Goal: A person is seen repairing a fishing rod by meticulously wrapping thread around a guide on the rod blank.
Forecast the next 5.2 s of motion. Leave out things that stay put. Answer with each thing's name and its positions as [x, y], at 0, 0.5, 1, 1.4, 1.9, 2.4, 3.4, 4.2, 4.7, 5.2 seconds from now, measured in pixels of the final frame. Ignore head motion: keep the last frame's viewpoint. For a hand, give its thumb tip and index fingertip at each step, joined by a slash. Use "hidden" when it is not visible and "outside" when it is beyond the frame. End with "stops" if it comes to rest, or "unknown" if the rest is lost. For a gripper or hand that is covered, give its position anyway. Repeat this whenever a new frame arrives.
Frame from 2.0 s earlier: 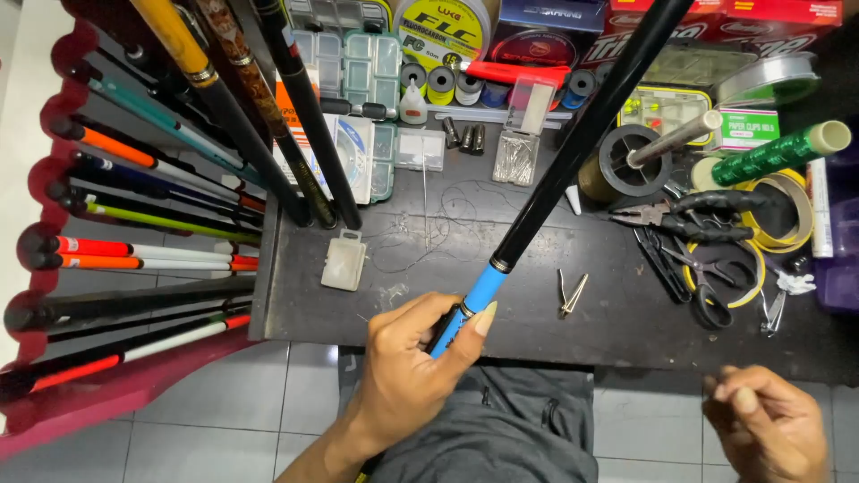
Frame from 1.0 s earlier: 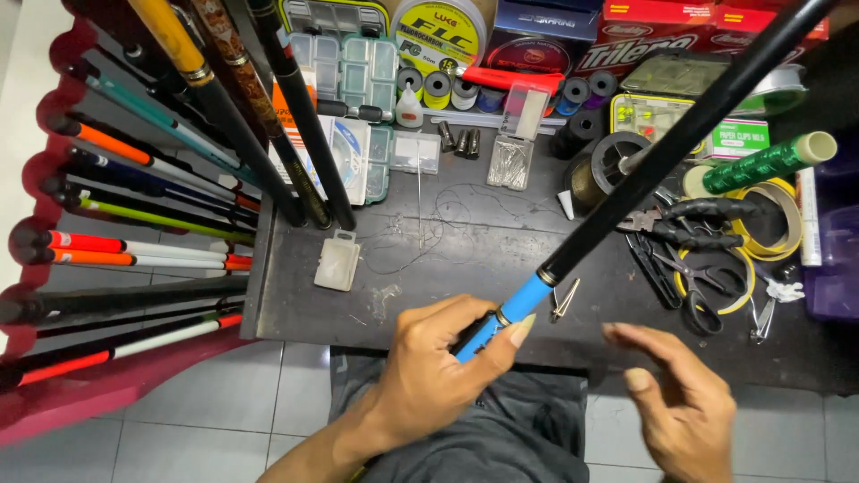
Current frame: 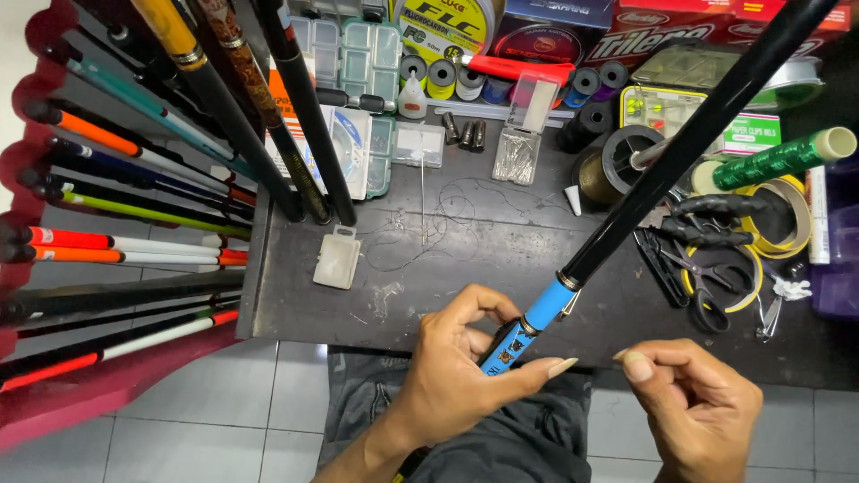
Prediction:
black and blue fishing rod: [605, 237] [592, 228] [582, 223] [597, 227] [592, 225] [600, 229] [590, 221] [607, 233] [606, 233] [616, 235]
left hand: [561, 368]/[517, 331] [541, 355]/[534, 343] [543, 351]/[506, 331] [535, 350]/[537, 343] [534, 347]/[502, 325] [546, 356]/[514, 315] [543, 353]/[510, 333] [542, 356]/[525, 332] [546, 353]/[505, 319] [547, 350]/[555, 321]
right hand: [630, 355]/[625, 361] [642, 350]/[635, 360] [643, 350]/[635, 359] [645, 350]/[637, 359] [647, 355]/[641, 359] [645, 362]/[641, 367] [657, 364]/[652, 367] [653, 365]/[649, 367] [648, 369]/[642, 373] [654, 367]/[650, 369]

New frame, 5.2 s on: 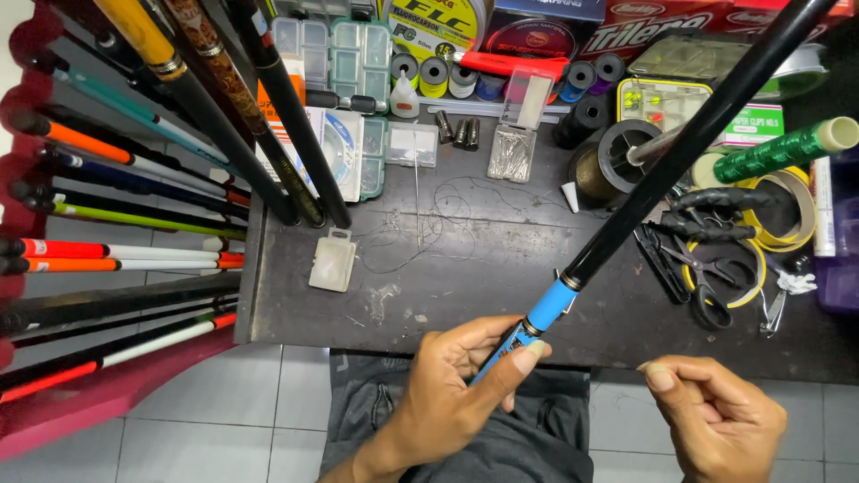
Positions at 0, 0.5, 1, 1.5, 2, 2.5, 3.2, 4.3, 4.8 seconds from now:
black and blue fishing rod: [607, 237] [600, 231] [598, 231] [610, 239] [611, 234] [617, 237] [624, 237] [630, 247] [624, 243]
left hand: [537, 356]/[547, 325] [537, 352]/[538, 342] [543, 359]/[516, 334] [541, 362]/[539, 346] [538, 355]/[527, 334] [547, 358]/[517, 328] [548, 348]/[534, 324] [550, 364]/[530, 333] [544, 363]/[552, 351]

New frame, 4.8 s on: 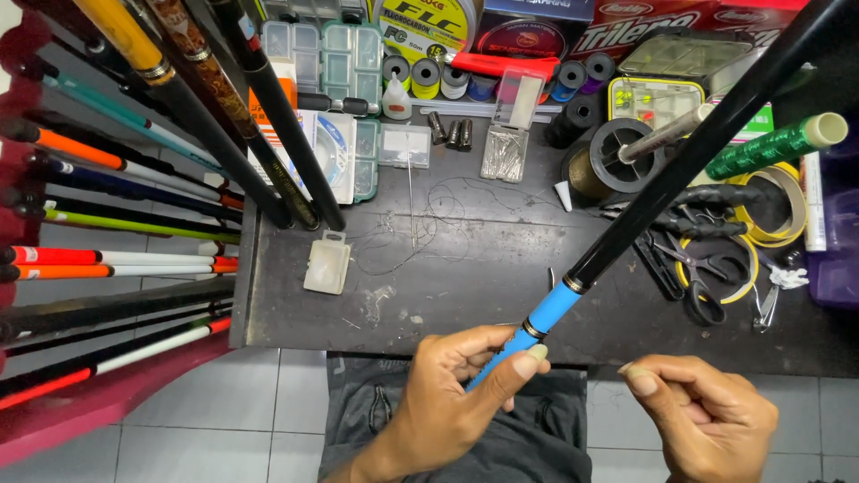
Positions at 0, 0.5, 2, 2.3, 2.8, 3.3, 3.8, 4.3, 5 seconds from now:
black and blue fishing rod: [613, 240] [612, 242] [606, 242] [612, 248] [627, 251] [630, 243] [639, 251] stops
left hand: [536, 361]/[545, 349] [554, 375]/[520, 348] [542, 377]/[532, 345] [530, 379]/[538, 362] [542, 378]/[520, 354] [550, 375]/[529, 324] [549, 375]/[545, 341] [550, 368]/[537, 338] [560, 395]/[522, 354]

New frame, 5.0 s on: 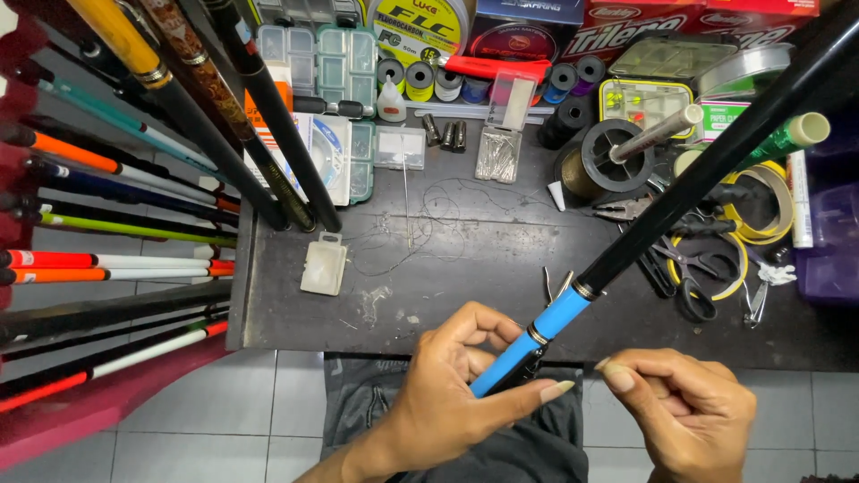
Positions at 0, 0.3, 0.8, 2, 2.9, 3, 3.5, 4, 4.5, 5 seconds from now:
left hand: [555, 390]/[518, 350] [552, 391]/[531, 360] [536, 380]/[544, 361] [553, 374]/[527, 328] [542, 367]/[534, 335] [538, 368]/[539, 334] [533, 363]/[544, 324] [543, 364]/[519, 336] [542, 376]/[541, 365] [545, 378]/[543, 349]
right hand: [611, 367]/[608, 371] [610, 367]/[611, 370] [616, 370]/[615, 372] [619, 371]/[619, 377] [623, 373]/[624, 379] stops

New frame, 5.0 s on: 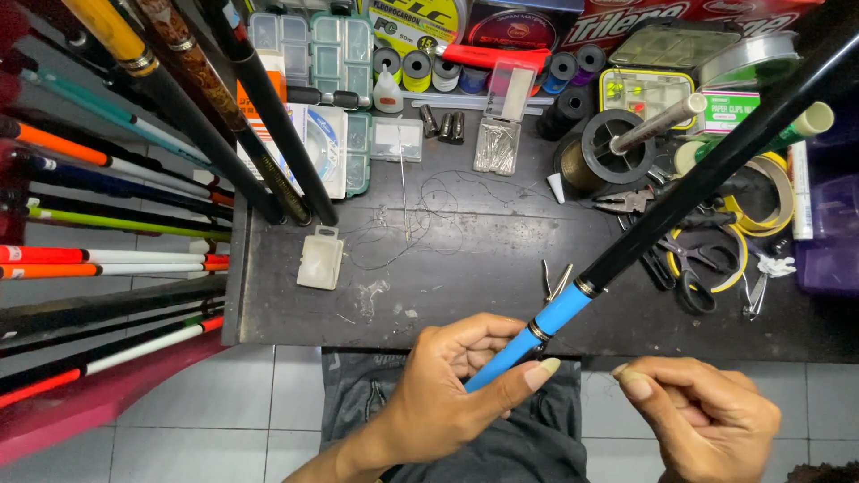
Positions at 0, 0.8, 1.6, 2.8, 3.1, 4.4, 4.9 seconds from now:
black and blue fishing rod: [631, 244] [619, 237] [621, 238] [624, 236] [636, 242] [620, 236] [614, 228]
left hand: [546, 374]/[543, 344] [541, 376]/[537, 345] [541, 377]/[544, 346] [542, 364]/[534, 334] [547, 370]/[522, 330] [545, 367]/[536, 341] [541, 360]/[503, 334]
right hand: [624, 372]/[626, 373] [625, 380]/[625, 380] [624, 375]/[624, 377] [628, 383]/[639, 377] [638, 381]/[646, 372] [636, 374]/[645, 366] [641, 373]/[650, 365]

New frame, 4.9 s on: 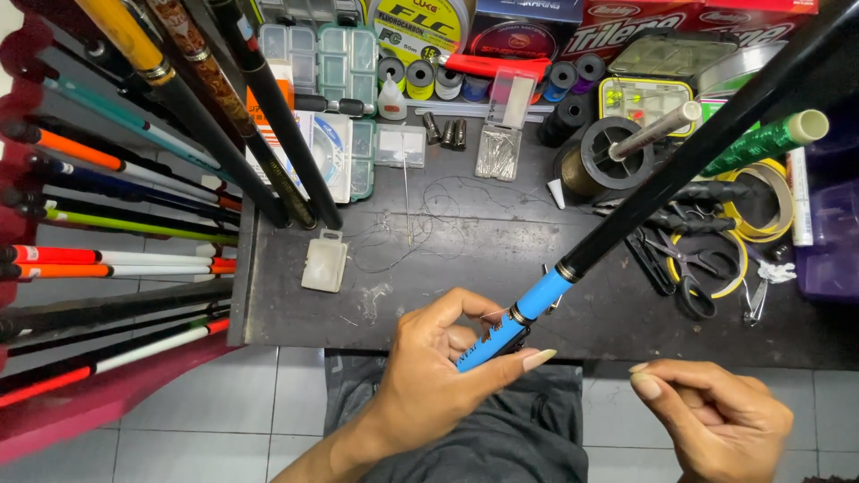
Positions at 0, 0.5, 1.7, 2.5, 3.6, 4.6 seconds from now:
left hand: [539, 358]/[501, 333] [529, 356]/[523, 328] [533, 361]/[508, 326] [536, 364]/[516, 326] [533, 358]/[525, 325] [519, 344]/[532, 356]
right hand: [639, 374]/[647, 366] [647, 377]/[656, 372] [639, 379]/[647, 373] [623, 378]/[633, 364] [622, 375]/[630, 364] [640, 372]/[648, 364]

